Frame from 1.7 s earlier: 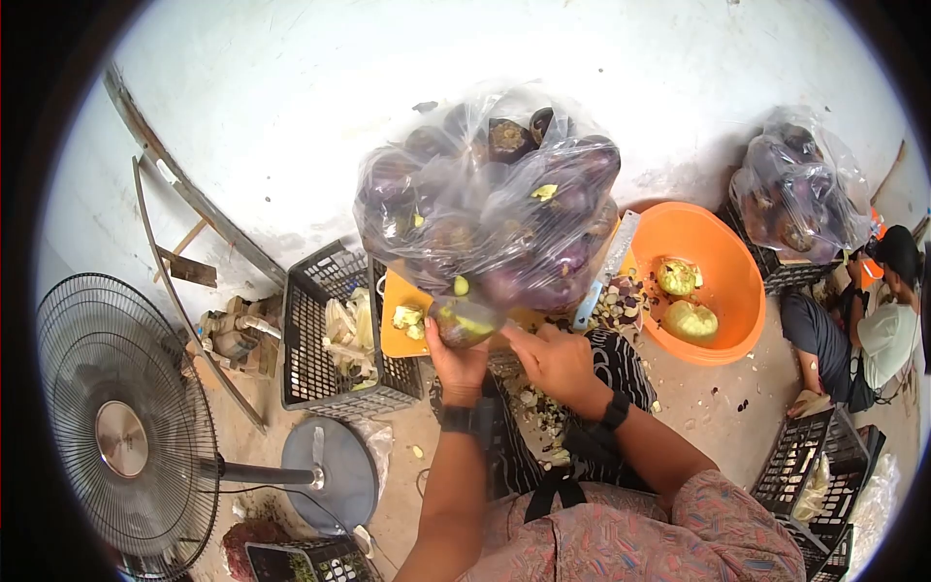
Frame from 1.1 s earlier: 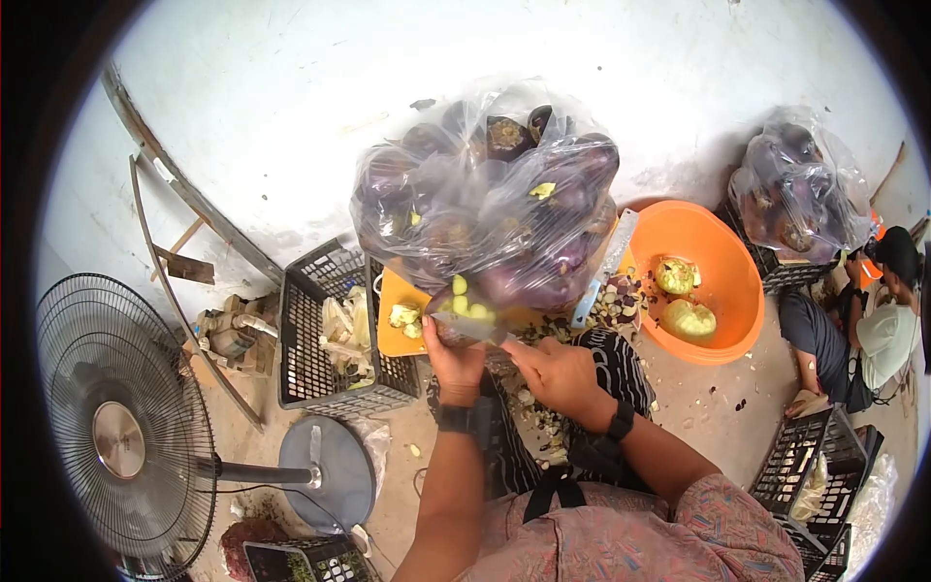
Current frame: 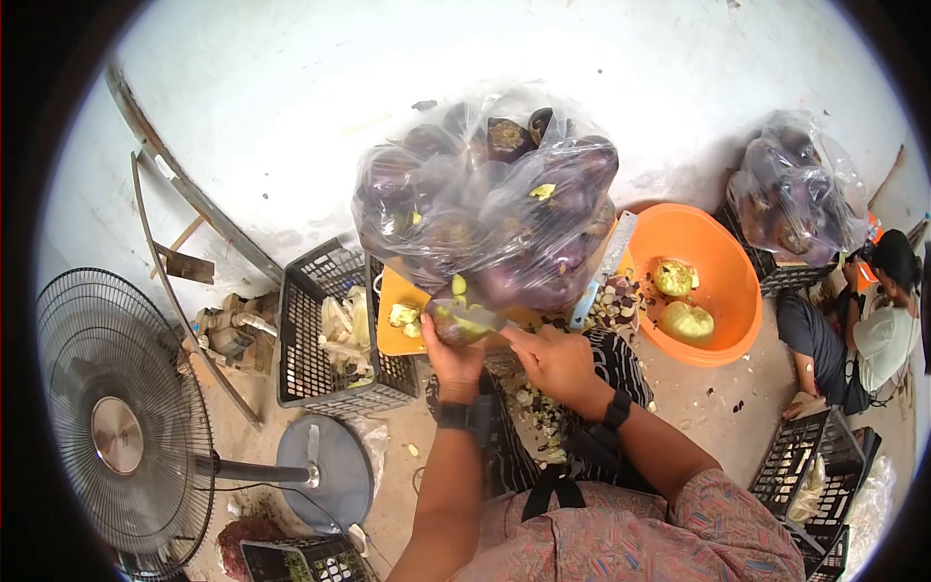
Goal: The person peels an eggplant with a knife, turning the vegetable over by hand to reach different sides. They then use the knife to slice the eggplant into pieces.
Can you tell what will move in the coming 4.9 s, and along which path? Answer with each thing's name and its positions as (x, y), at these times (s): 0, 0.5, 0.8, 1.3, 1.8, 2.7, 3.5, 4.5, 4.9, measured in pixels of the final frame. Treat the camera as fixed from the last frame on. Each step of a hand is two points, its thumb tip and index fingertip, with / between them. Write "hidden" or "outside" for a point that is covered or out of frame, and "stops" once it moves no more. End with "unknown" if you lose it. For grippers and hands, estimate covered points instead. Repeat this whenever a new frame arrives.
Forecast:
pointed steel knife: (480, 317) (480, 316) (458, 305) (457, 305) (458, 299) (467, 317) (448, 301) (474, 319) (485, 322)
right hand: (520, 348)/(506, 327) (521, 349)/(509, 329) (496, 336)/(486, 316) (491, 332)/(481, 316) (493, 327)/(483, 312) (506, 344)/(496, 330) (486, 325)/(478, 314) (520, 340)/(504, 326) (527, 344)/(514, 330)

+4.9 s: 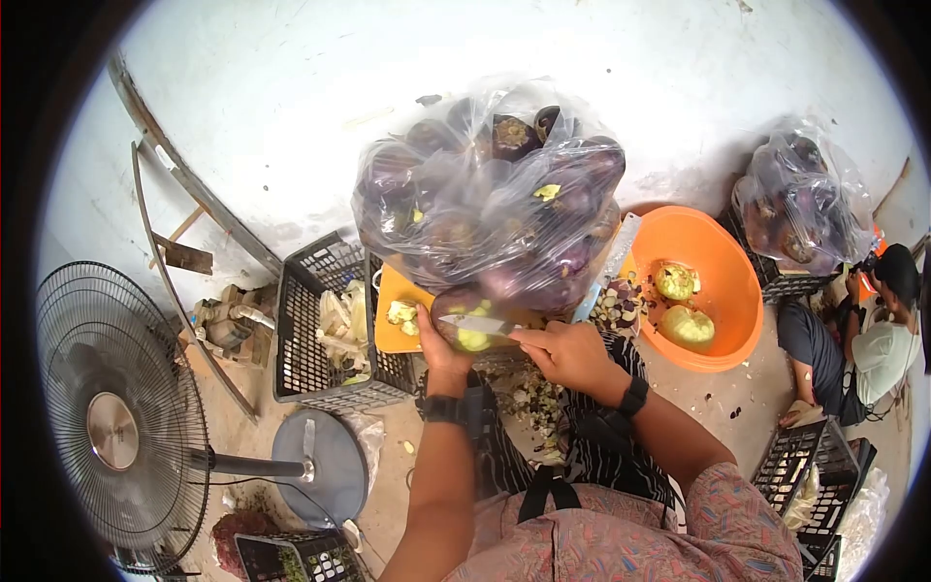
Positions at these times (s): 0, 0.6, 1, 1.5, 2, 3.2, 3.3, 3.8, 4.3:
partly peeled purple eggplant: (465, 319) (468, 322) (471, 312) (425, 315) (433, 318) stops
pointed steel knife: (484, 324) (472, 304) (483, 314) (457, 324) (453, 317) (442, 311) stops
left hand: (417, 306)/(455, 292) (417, 306)/(450, 291) (428, 307)/(461, 292) (399, 324)/(414, 301) (418, 320)/(427, 301) stops
right hand: (527, 348)/(514, 333) (511, 331)/(500, 315) (524, 343)/(513, 326) (497, 352)/(488, 335) (496, 346)/(486, 329) (486, 337)/(474, 323) stops

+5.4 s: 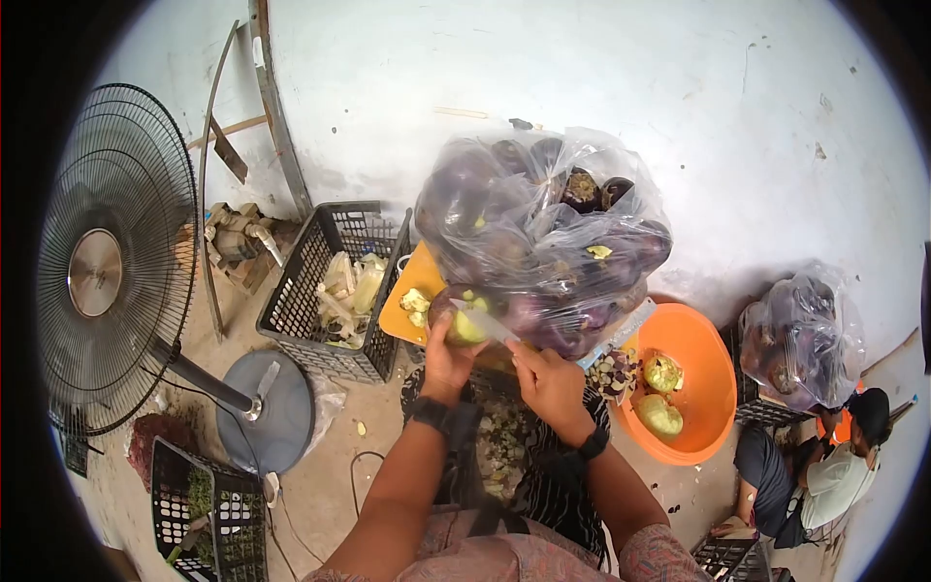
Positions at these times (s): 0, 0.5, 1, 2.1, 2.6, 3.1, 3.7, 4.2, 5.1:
partly peeled purple eggplant: (461, 316) (467, 320) (467, 322) (469, 323) (476, 322) (493, 340) stops
pointed steel knife: (489, 324) (486, 330) (489, 331) (489, 297) (504, 331) (500, 361) (509, 360) stops
left hand: (444, 312)/(456, 300) (445, 314)/(462, 306) (446, 313)/(463, 305) (445, 312)/(463, 305) (441, 313)/(471, 302) (463, 330)/(486, 322) (466, 332)/(486, 322) (478, 340)/(488, 326) (475, 336)/(484, 324)
right hand: (517, 360)/(510, 340) (516, 368)/(508, 348) (519, 368)/(512, 348) (511, 331)/(508, 314) (522, 385)/(525, 359) (524, 400)/(509, 386) (531, 398)/(514, 388) stops

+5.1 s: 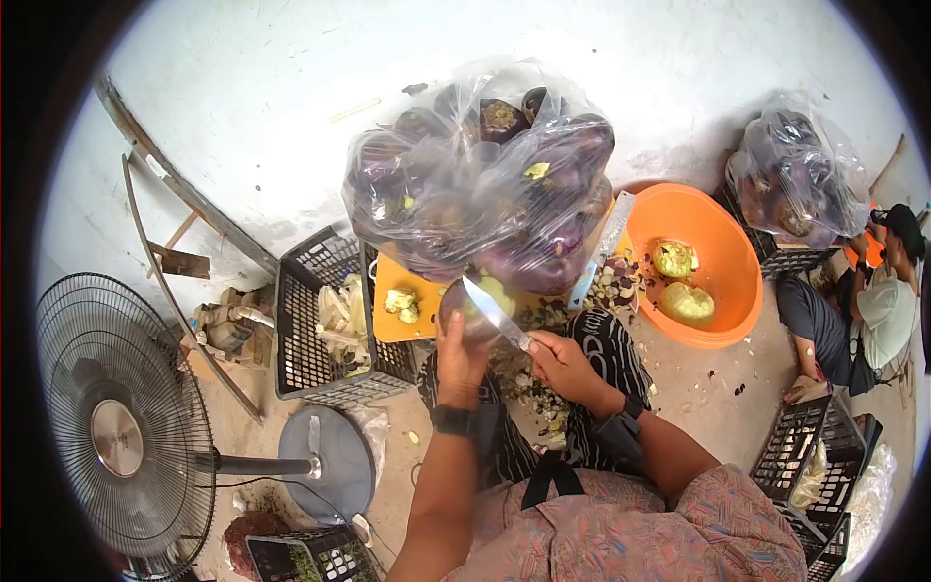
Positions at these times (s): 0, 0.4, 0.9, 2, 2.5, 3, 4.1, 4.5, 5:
pointed steel knife: (498, 316) (502, 299) (498, 309) (499, 311) (502, 312) (498, 314) (481, 303) (485, 306) (484, 310)
left hand: (451, 312)/(459, 294) (469, 314)/(457, 295) (458, 311)/(466, 294) (474, 315)/(452, 300) (485, 313)/(469, 297) (481, 315)/(463, 302) (457, 310)/(447, 297) (472, 311)/(459, 297) (474, 312)/(457, 299)
right hand: (530, 346)/(515, 343) (529, 334)/(514, 328) (528, 340)/(512, 334) (527, 341)/(512, 342) (531, 341)/(516, 343) (531, 342)/(518, 351) (513, 327)/(501, 324) (521, 330)/(515, 332) (508, 345)/(501, 347)

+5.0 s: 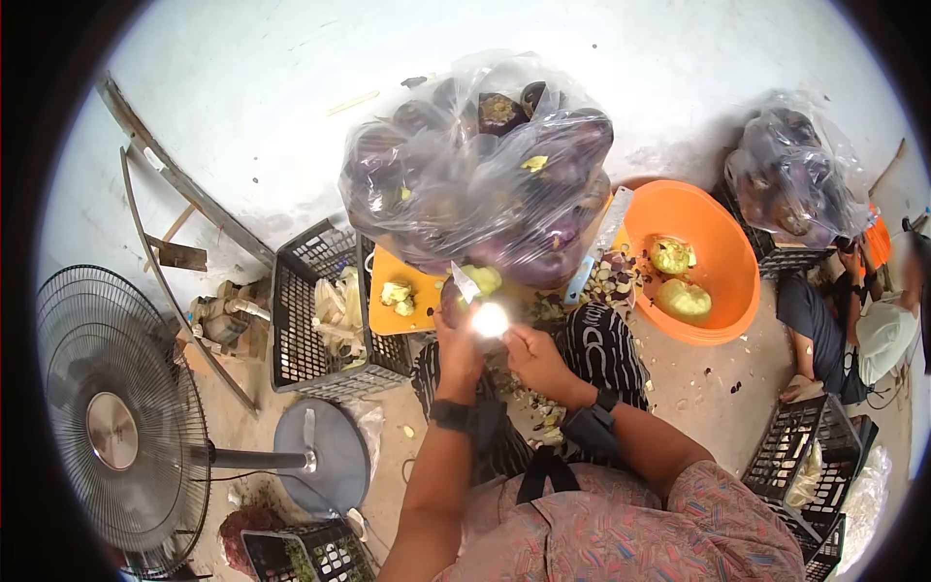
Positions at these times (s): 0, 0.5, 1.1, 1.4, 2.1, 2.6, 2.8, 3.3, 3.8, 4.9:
partly peeled purple eggplant: (471, 297) (471, 296) (452, 297) (442, 297) (452, 293) (454, 292) (455, 291) (457, 292) (457, 292) (461, 298)
pointed steel knife: (480, 303) (480, 301) (467, 287) (447, 298) (473, 301) (469, 307) (471, 304) (476, 299) (473, 302) (464, 322)
left hand: (470, 304)/(453, 292) (471, 305)/(459, 291) (432, 316)/(431, 297) (430, 312)/(431, 292) (454, 304)/(444, 287) (457, 303)/(438, 295) (448, 302)/(438, 296) (462, 304)/(446, 292) (460, 306)/(442, 290) (444, 303)/(431, 293)
right hand: (503, 338)/(496, 340) (508, 330)/(499, 335) (494, 318)/(483, 318) (478, 330)/(470, 335) (505, 328)/(495, 330) (487, 335)/(473, 335) (491, 331)/(478, 329) (498, 332)/(487, 333) (494, 329)/(481, 328) (488, 347)/(474, 350)

